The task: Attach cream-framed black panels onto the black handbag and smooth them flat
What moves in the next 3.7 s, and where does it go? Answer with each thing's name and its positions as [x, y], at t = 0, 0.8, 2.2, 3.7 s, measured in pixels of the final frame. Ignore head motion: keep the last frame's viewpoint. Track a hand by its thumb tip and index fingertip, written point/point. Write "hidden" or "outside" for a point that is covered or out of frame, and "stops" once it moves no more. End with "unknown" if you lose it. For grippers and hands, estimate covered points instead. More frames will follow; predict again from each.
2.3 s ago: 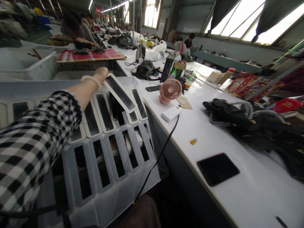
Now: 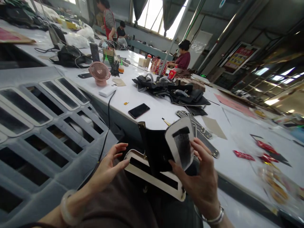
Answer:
cream-framed black panel: [181, 146] [165, 169] [152, 174] [157, 176]
black handbag with cream trim: [154, 179] [156, 182] [150, 184] [152, 194]
left hand: [128, 157]/[127, 145] [138, 162]/[140, 160] [129, 148]/[137, 152] [129, 146]/[137, 151]
right hand: [175, 160]/[193, 143] [178, 177]/[173, 165] [153, 188]/[146, 165] [147, 176]/[143, 162]

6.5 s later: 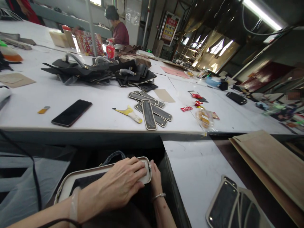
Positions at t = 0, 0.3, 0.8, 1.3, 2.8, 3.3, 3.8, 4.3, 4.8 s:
left hand: [146, 183]/[148, 179] [141, 175]/[144, 175] [144, 158]/[147, 164] [142, 158]/[147, 163] [146, 161]/[150, 165] [144, 162]/[148, 166] [142, 162]/[145, 166] [144, 164]/[146, 165] [142, 168]/[146, 167]
right hand: [151, 159]/[146, 163] [148, 170]/[145, 168] [147, 169]/[143, 175] [147, 168]/[144, 177] [148, 168]/[145, 167] [147, 170]/[143, 171] [146, 164]/[150, 177] [141, 169]/[144, 166] [138, 171]/[143, 171]

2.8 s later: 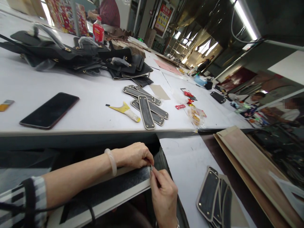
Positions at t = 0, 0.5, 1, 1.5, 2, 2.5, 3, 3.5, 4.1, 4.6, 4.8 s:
cream-framed black panel: [105, 193] [103, 195] [106, 198] [106, 197] [105, 198] [115, 190] [107, 199] [100, 205] [100, 203] [108, 197] [112, 193]
black handbag with cream trim: [109, 208] [108, 209] [110, 214] [110, 212] [108, 212] [113, 204] [111, 204] [105, 209] [100, 214] [106, 210] [110, 205]
left hand: [150, 165]/[153, 169] [147, 166]/[152, 170] [146, 167]/[149, 171] [148, 168]/[149, 168] [146, 174]/[150, 171] [70, 163]/[79, 157] [49, 207]/[77, 189] [41, 217]/[68, 190] [35, 223]/[64, 194] [36, 224]/[65, 193] [41, 222]/[68, 193]
right hand: [154, 173]/[149, 171] [153, 175]/[147, 176] [151, 169]/[156, 182] [146, 176]/[147, 169] [143, 178]/[146, 175] [133, 169]/[138, 167] [67, 217]/outside [60, 225]/outside outside outside [67, 225]/outside

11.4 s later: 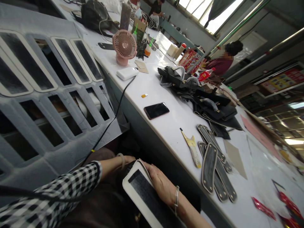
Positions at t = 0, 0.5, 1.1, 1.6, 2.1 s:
cream-framed black panel: [152, 200] [148, 194] [153, 200] [158, 207] [158, 208]
black handbag with cream trim: [148, 205] [145, 198] [146, 206] [156, 214] [155, 215]
right hand: [149, 166]/[139, 160] [143, 159]/[134, 154] [147, 169]/[141, 156] [172, 199]/[161, 183] [160, 187]/[153, 173]

